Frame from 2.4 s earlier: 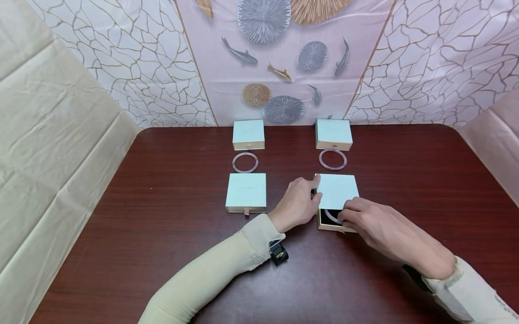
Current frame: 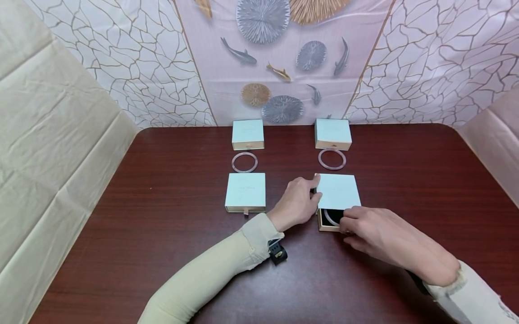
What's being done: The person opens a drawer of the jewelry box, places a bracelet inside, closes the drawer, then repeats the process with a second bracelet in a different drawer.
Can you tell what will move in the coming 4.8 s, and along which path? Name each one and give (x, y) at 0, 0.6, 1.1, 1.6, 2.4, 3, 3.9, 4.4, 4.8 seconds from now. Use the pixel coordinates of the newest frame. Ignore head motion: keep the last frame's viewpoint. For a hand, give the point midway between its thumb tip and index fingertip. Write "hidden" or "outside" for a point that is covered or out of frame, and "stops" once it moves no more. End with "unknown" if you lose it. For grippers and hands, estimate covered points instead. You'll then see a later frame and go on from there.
right hand: (350, 238) (346, 235) (348, 234) (348, 232) (347, 229) (349, 227) (347, 227) stops

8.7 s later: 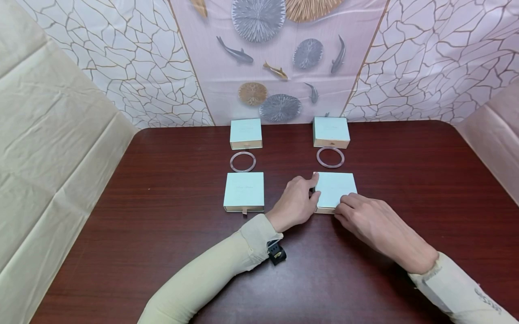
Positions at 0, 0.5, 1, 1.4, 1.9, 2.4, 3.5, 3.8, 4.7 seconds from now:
left hand: (323, 181) (323, 181) (323, 181) (323, 181) (323, 181) (323, 181) (325, 182) (324, 183) (313, 181)
right hand: (345, 214) (345, 213) (345, 214) (345, 214) (344, 215) (343, 215) (344, 217) (344, 216) (337, 201)

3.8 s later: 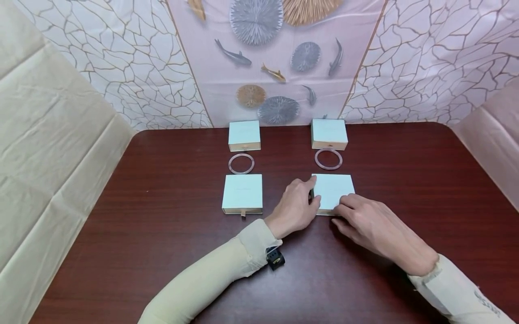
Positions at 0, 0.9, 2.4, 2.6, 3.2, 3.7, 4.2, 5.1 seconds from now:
left hand: (322, 184) (311, 182) (254, 146) (251, 144) (249, 143) (246, 142) (244, 137) (238, 134)
right hand: (342, 218) (335, 202) (296, 182) (291, 179) (277, 173) (265, 166) (256, 163) (248, 152)

